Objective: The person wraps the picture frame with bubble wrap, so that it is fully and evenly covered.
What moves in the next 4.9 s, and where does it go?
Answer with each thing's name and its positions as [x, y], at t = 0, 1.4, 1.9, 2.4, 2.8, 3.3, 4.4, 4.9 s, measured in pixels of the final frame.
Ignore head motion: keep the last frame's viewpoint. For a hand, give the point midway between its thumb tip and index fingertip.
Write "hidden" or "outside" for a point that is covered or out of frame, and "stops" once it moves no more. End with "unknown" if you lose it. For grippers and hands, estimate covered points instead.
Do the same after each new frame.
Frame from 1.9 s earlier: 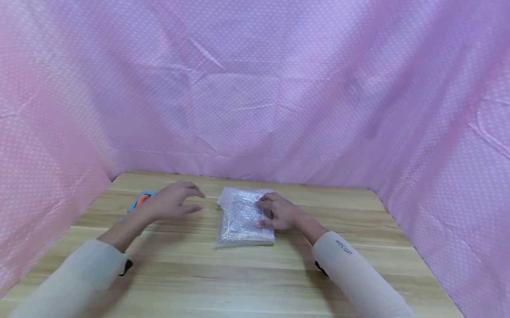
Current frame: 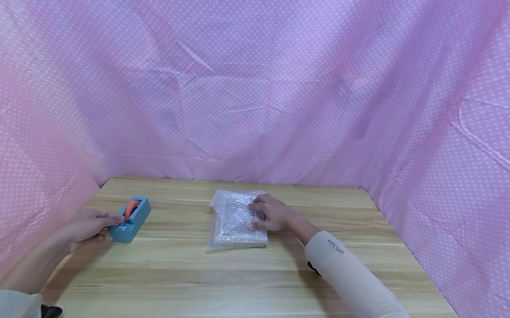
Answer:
strip of clear adhesive tape: hidden [122, 223] [119, 228] [116, 232] [114, 235] [112, 237] [174, 221] [219, 207]

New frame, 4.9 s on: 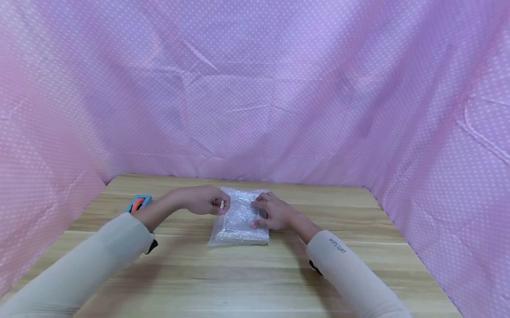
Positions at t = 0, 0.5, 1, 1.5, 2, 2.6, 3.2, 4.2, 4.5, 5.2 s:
strip of clear adhesive tape: [222, 205] [234, 207] [239, 209] [241, 212] [240, 215] [239, 215] [240, 214] hidden hidden hidden
left hand: [217, 216] [229, 215] [236, 218] [237, 222] [238, 222] [233, 214] [232, 212] [235, 229] stops

